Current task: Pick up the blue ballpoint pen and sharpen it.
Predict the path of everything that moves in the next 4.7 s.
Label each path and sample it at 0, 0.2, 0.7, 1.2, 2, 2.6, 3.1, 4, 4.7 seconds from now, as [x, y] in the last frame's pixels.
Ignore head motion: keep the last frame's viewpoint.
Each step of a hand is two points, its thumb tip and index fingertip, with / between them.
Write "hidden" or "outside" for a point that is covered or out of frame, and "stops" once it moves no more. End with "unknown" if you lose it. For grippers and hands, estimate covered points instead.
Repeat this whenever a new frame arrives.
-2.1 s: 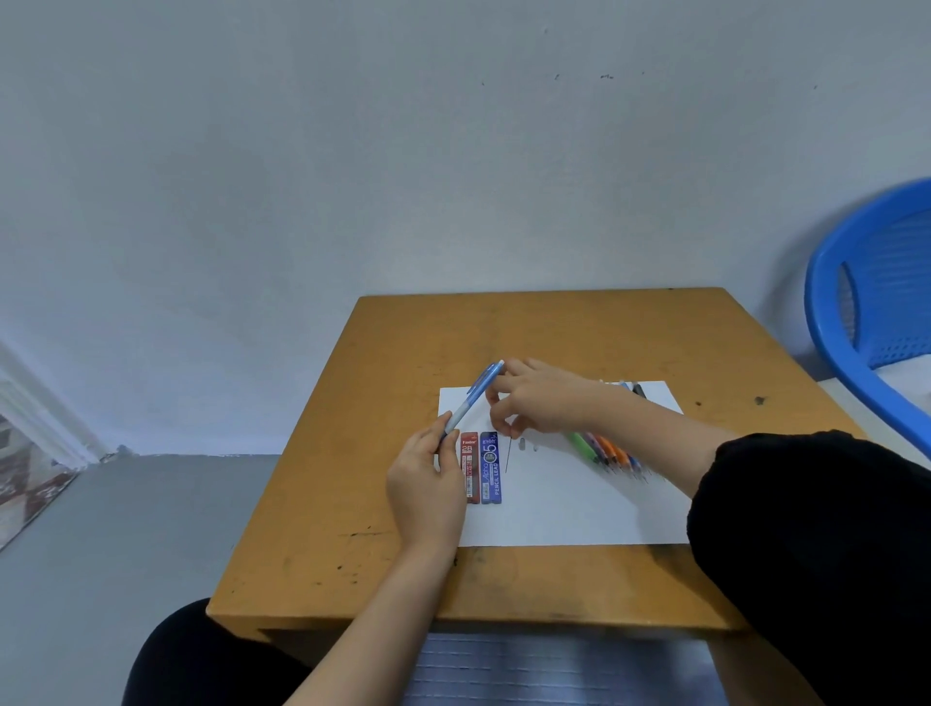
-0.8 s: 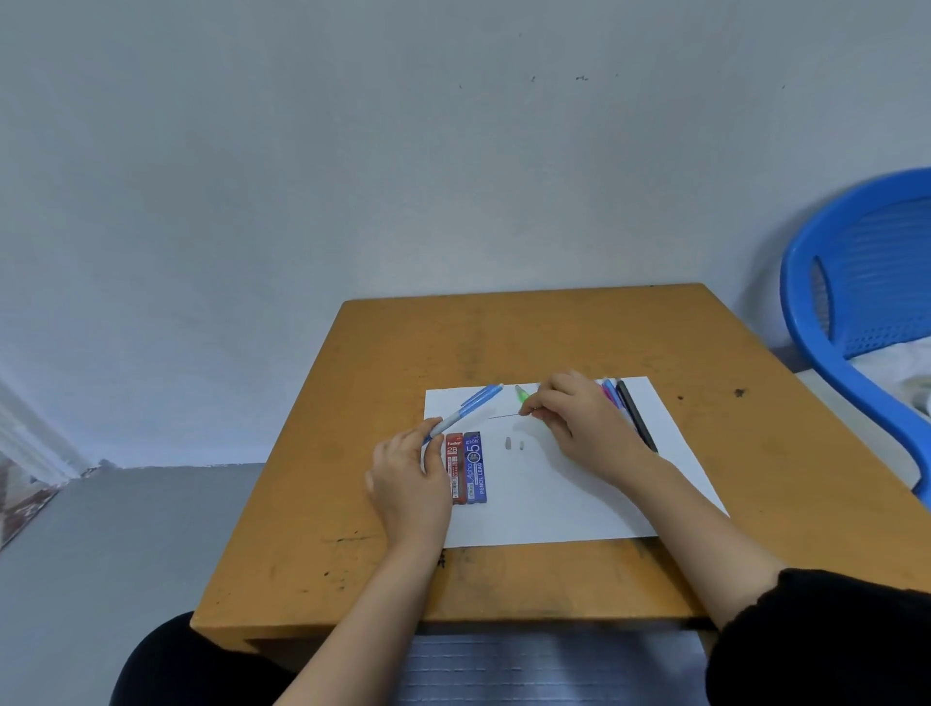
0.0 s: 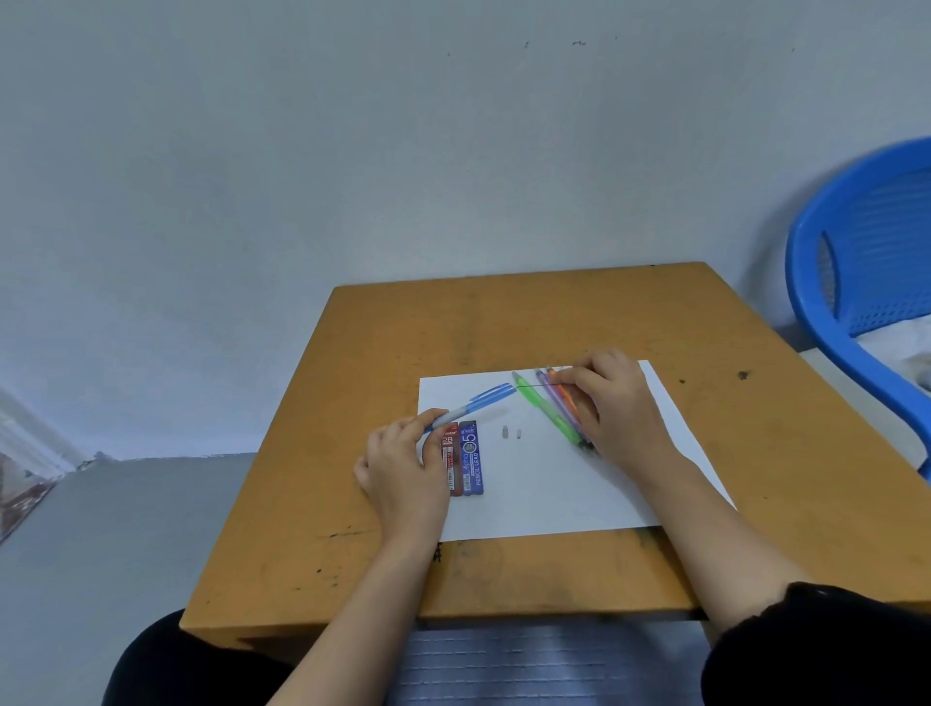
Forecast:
light blue mechanical pencil (pen): [465, 409] [465, 409] [469, 411] [477, 413] [471, 404] [471, 404] [463, 394] [483, 409] [484, 411]
small white pencil eraser: [519, 434] [519, 434] [519, 434] [519, 434] [519, 434] [519, 434] [527, 419] [541, 391] [539, 393]
right hand: [572, 376]/[560, 377] [571, 377]/[558, 379] [572, 386]/[557, 383] [564, 389]/[547, 387] [556, 388]/[538, 377] [540, 405]/[528, 365] [526, 429]/[524, 421] [560, 382]/[554, 383] [556, 383]/[552, 384]

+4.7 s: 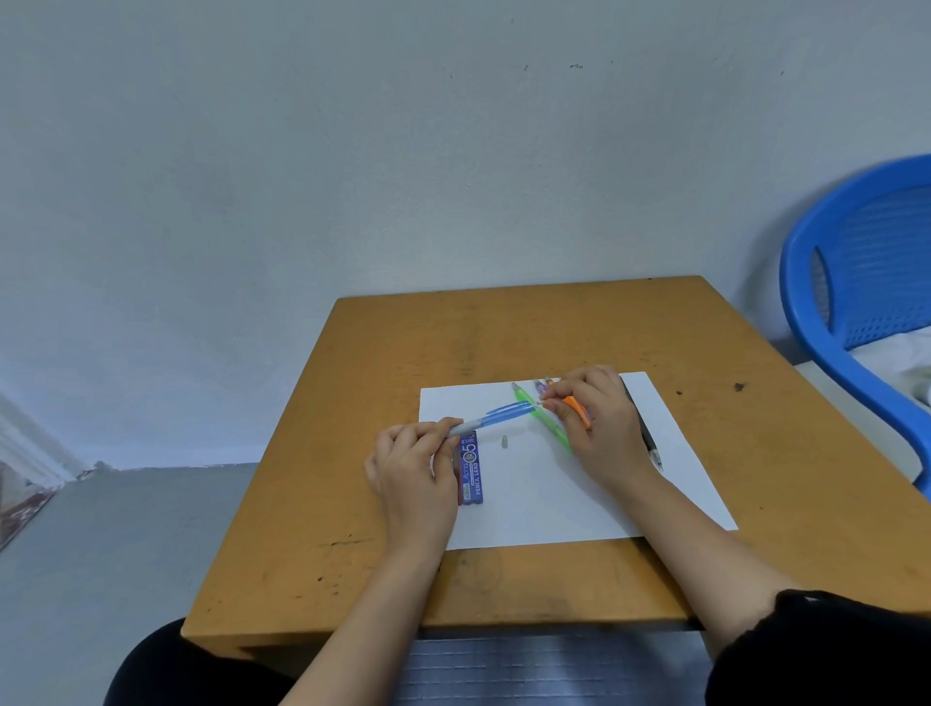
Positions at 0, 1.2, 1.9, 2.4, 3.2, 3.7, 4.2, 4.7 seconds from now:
light blue mechanical pencil (pen): [484, 421] [462, 410] [470, 409] [488, 413] [488, 419] [492, 418] [515, 400] [527, 389]
small white pencil eraser: [538, 403] [507, 383] [515, 382] [538, 392] [539, 403] hidden hidden hidden
small translucent pencil cap: [505, 441] [505, 441] [536, 384] [540, 383] [540, 385] [543, 395] [550, 350] [567, 350]
left hand: [445, 438]/[455, 417] [429, 438]/[434, 416] [437, 437]/[442, 417] [453, 432]/[459, 414] [449, 432]/[458, 412] [456, 434]/[464, 415] [483, 439]/[484, 413] [394, 401]/[491, 425]
right hand: [554, 393]/[550, 394] [530, 414]/[523, 409] [536, 395]/[527, 386] [554, 389]/[543, 376] [550, 390]/[539, 385] [547, 393]/[536, 391] [548, 352]/[527, 363] [567, 341]/[548, 379]

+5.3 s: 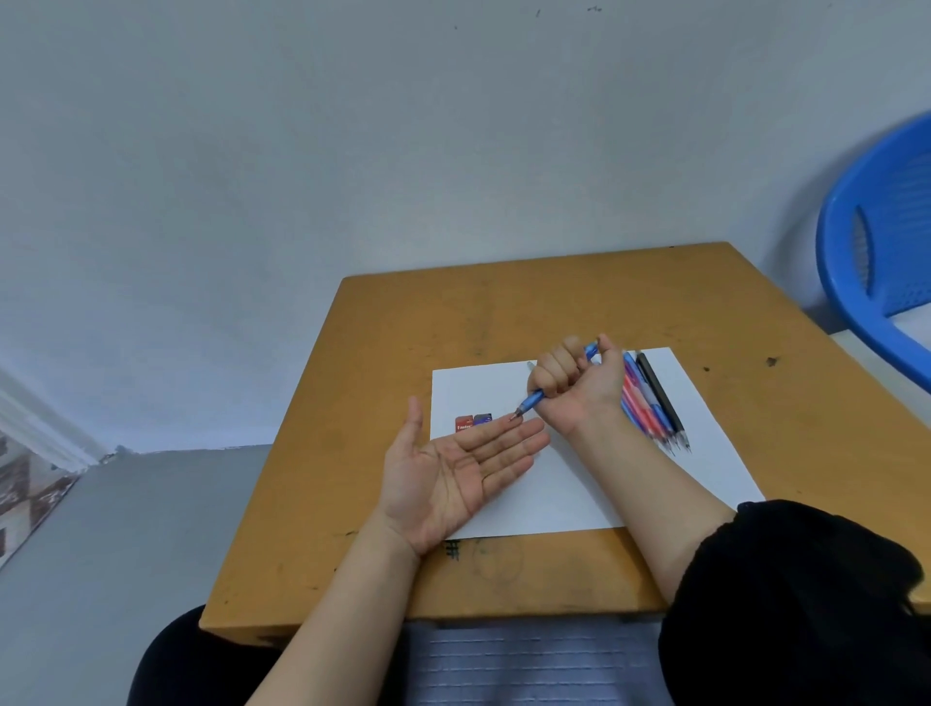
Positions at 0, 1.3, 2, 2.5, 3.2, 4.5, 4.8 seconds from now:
light blue mechanical pencil (pen): [557, 378] [550, 374] [549, 418] [511, 449] [507, 481] [507, 481] [513, 495]
small translucent pencil cap: [598, 342] [603, 335] [556, 341] [514, 375] [503, 389] hidden hidden
bunch of colored pens: [640, 399] [640, 399] [640, 399] [640, 399] [640, 399] [568, 426] [556, 440]
left hand: [425, 388]/[528, 427] [412, 388]/[507, 407] [479, 442]/[470, 409] [475, 439]/[473, 400] [472, 432]/[474, 397] [542, 402]/[536, 384] [530, 418]/[529, 400]
right hand: [592, 334]/[583, 369] [584, 326]/[553, 339] [541, 364]/[547, 375] [501, 401]/[515, 379] [511, 386]/[511, 364] [593, 393]/[600, 371] [581, 403]/[586, 380]

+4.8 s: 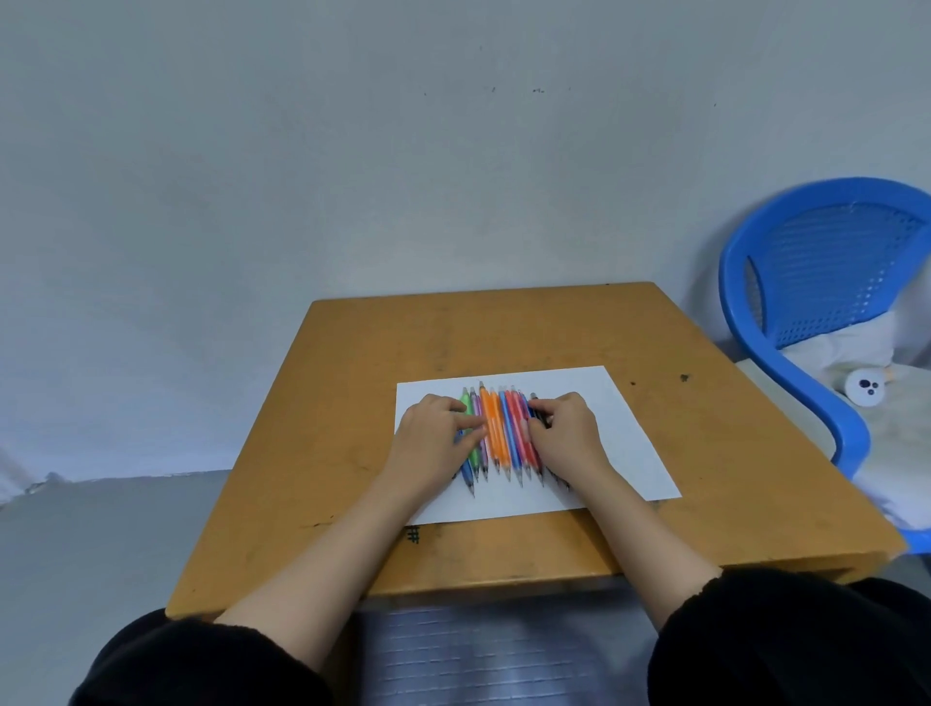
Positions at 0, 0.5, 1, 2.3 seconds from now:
light blue mechanical pencil (pen): [465, 466] hidden hidden [439, 405]
bunch of colored pens: [503, 431] [499, 438] [492, 441] [487, 444]
left hand: [483, 421]/[483, 407] [497, 435]/[501, 395] [492, 441]/[492, 412] [479, 433]/[479, 398]
right hand: [527, 409]/[532, 391] [514, 407]/[504, 378] [493, 414]/[496, 384] [495, 416]/[493, 388]

